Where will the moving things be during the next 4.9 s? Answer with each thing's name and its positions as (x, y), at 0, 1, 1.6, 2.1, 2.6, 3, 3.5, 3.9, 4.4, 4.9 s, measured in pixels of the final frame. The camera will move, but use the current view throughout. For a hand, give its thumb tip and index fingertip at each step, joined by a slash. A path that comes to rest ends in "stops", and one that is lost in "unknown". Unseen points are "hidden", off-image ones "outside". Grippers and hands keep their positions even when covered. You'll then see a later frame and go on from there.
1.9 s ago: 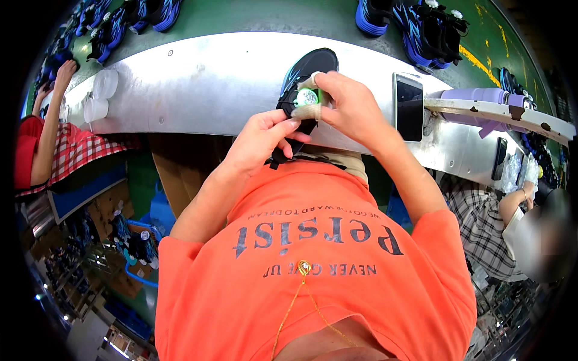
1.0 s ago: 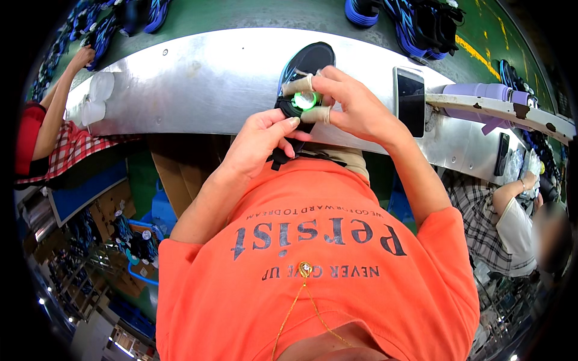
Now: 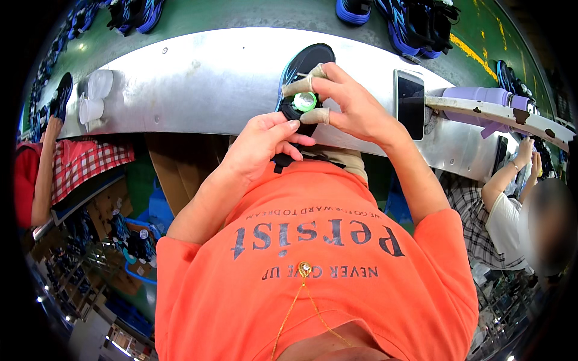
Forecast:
black and blue sneaker with light-up dial: (302, 95) (292, 105) (292, 102) (295, 104) outside outside stops
black and blue sneaker with light-up dial: (438, 29) (438, 29) (438, 29) (438, 29) (413, 1) (348, 71) (335, 107) (347, 114) (340, 107) (342, 112)
black and blue sneaker with light-up dial: (406, 26) (406, 26) (406, 26) (406, 26) (370, 1) (290, 70) stops
left hand: (297, 121)/(307, 125) (303, 111)/(287, 102) (276, 126)/(292, 127) (285, 171)/(289, 151) outside (272, 104)/(264, 77) (291, 115)/(293, 103) (315, 89)/(310, 88) (323, 124)/(322, 133) (327, 127)/(331, 134)
right hand: (308, 112)/(300, 92) (292, 125)/(287, 87) (302, 119)/(294, 91) (329, 90)/(326, 65) (374, 33)/(387, 18) (293, 136)/(305, 113) (374, 111)/(366, 78) (353, 129)/(338, 101) (342, 119)/(341, 95) (342, 122)/(339, 97)

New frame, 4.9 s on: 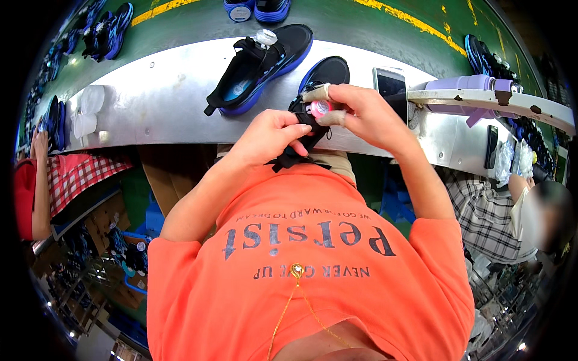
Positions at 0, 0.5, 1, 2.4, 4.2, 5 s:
black and blue sneaker with light-up dial: (316, 106) (314, 108) (315, 116) (301, 121) (317, 107) (315, 106)
left hand: (307, 125)/(312, 133) (305, 129)/(309, 137) (305, 138)/(307, 147) (283, 137)/(280, 130) (287, 119)/(292, 141) (218, 91)/(227, 75)
right hand: (321, 119)/(317, 95) (323, 119)/(312, 97) (316, 131)/(311, 104) (322, 98)/(317, 87) (308, 123)/(309, 96) (314, 128)/(328, 85)

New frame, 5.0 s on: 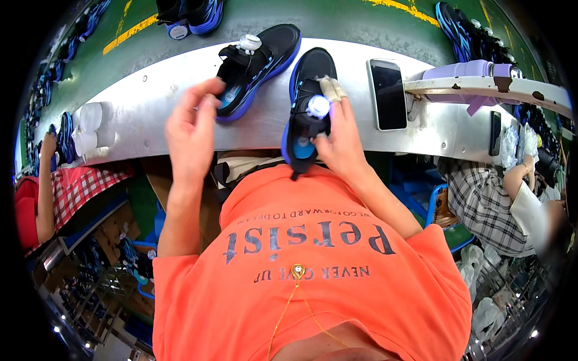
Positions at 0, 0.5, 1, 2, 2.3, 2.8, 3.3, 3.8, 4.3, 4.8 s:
black and blue sneaker with light-up dial: (310, 106) (287, 16) stops
black and blue sneaker with light-up dial: (256, 70) (261, 90) (287, 110) (284, 105) (284, 105) (281, 107) (278, 113) (277, 121) stops
left hand: (212, 99)/(219, 81) (233, 97)/(234, 84) (259, 98)/(259, 94) (271, 118)/(280, 132) (271, 117)/(282, 133) (270, 131)/(281, 140) (282, 124)/(270, 102) (273, 128)/(286, 100) (267, 128)/(289, 104) (268, 127)/(284, 110)
right hand: (314, 128)/(324, 82) (303, 68)/(278, 50) (302, 116)/(284, 98) (291, 119)/(279, 92) (294, 124)/(281, 97) (282, 124)/(274, 96) (278, 66)/(282, 46) (267, 75)/(263, 58) (269, 74)/(265, 56) (273, 69)/(268, 52)

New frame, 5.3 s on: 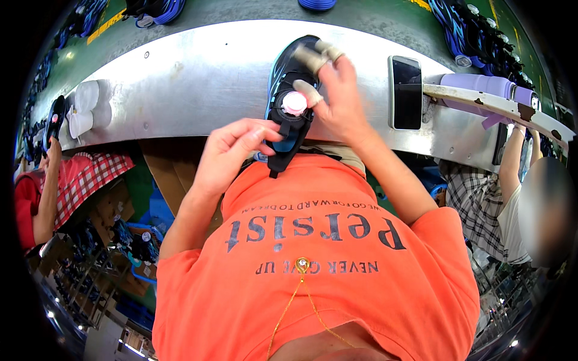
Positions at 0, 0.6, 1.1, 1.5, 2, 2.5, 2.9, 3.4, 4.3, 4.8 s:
black and blue sneaker with light-up dial: (317, 5) (317, 5) (317, 5) (317, 5) (317, 5) (317, 5) outside outside stops
black and blue sneaker with light-up dial: (291, 103) (294, 95) (296, 97) (297, 100) outside outside outside outside stops
black and blue sneaker with light-up dial: (470, 34) (470, 34) (470, 34) (470, 34) (470, 34) (460, 23) (456, 23) (406, 11) (307, 89) (317, 109)
black and blue sneaker with light-up dial: (448, 27) (448, 27) (448, 27) (448, 27) (447, 10) (434, 14) (431, 15) outside (250, 47) (250, 47)
left hand: (260, 132)/(273, 134) (297, 122)/(300, 125) (287, 126)/(300, 125) (294, 173)/(294, 144) outside (340, 32)/(347, 16) outside (337, 49)/(312, 20) (274, 94)/(270, 85) (291, 77)/(283, 82)
right hand: (299, 86)/(301, 57) (292, 51)/(285, 40) (302, 117)/(289, 94) (305, 111)/(299, 87) (422, 13)/(434, 3) (454, 21)/(457, 21) (456, 38)/(475, 45) (384, 27)/(390, 27) (338, 97)/(295, 60) (331, 105)/(316, 85)

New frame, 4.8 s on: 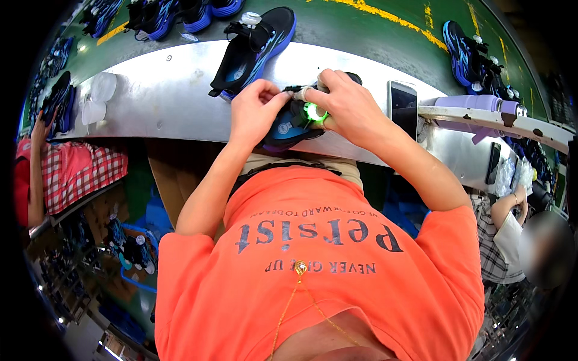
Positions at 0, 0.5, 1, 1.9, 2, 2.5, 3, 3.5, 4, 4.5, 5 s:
black and blue sneaker with light-up dial: (305, 116) (312, 113) (317, 117) (306, 116) (309, 116) (311, 113) (310, 113) (313, 115) (314, 119) (322, 118) (312, 125)
left hand: (286, 90)/(279, 95) (303, 122)/(307, 130) (307, 132)/(310, 139) (300, 128)/(304, 130) (300, 129)/(307, 132) (301, 128)/(307, 132) (303, 130)/(311, 133) (307, 129)/(316, 132) (323, 118)/(302, 100) (311, 122)/(313, 100) (294, 116)/(319, 100)
right hand: (323, 120)/(310, 99) (328, 118)/(315, 96) (319, 127)/(311, 103) (308, 116)/(304, 92) (310, 122)/(306, 99) (307, 119)/(305, 96) (309, 122)/(303, 100) (308, 120)/(311, 97) (303, 125)/(304, 88) (304, 134)/(308, 92) (313, 122)/(318, 83)

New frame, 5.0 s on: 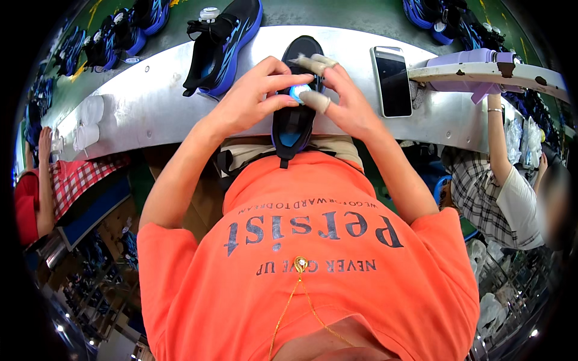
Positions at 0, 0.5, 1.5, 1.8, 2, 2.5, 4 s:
black and blue sneaker with light-up dial: (297, 96) (328, 4) (303, 4) stops
black and blue sneaker with light-up dial: (221, 48) (221, 48) (277, 89) (270, 86) (272, 85) (277, 86) (284, 78)
left hand: (285, 99)/(307, 78) (197, 40)/(188, 30) (259, 86)/(251, 92) (272, 101)/(271, 112) (269, 101)/(275, 111) (281, 108)/(287, 117) (285, 104)/(292, 110)
right hand: (305, 101)/(304, 63) outside (298, 99)/(280, 76) (289, 97)/(276, 75) (286, 94)/(281, 72) (287, 100)/(279, 76) (290, 93)/(282, 72)

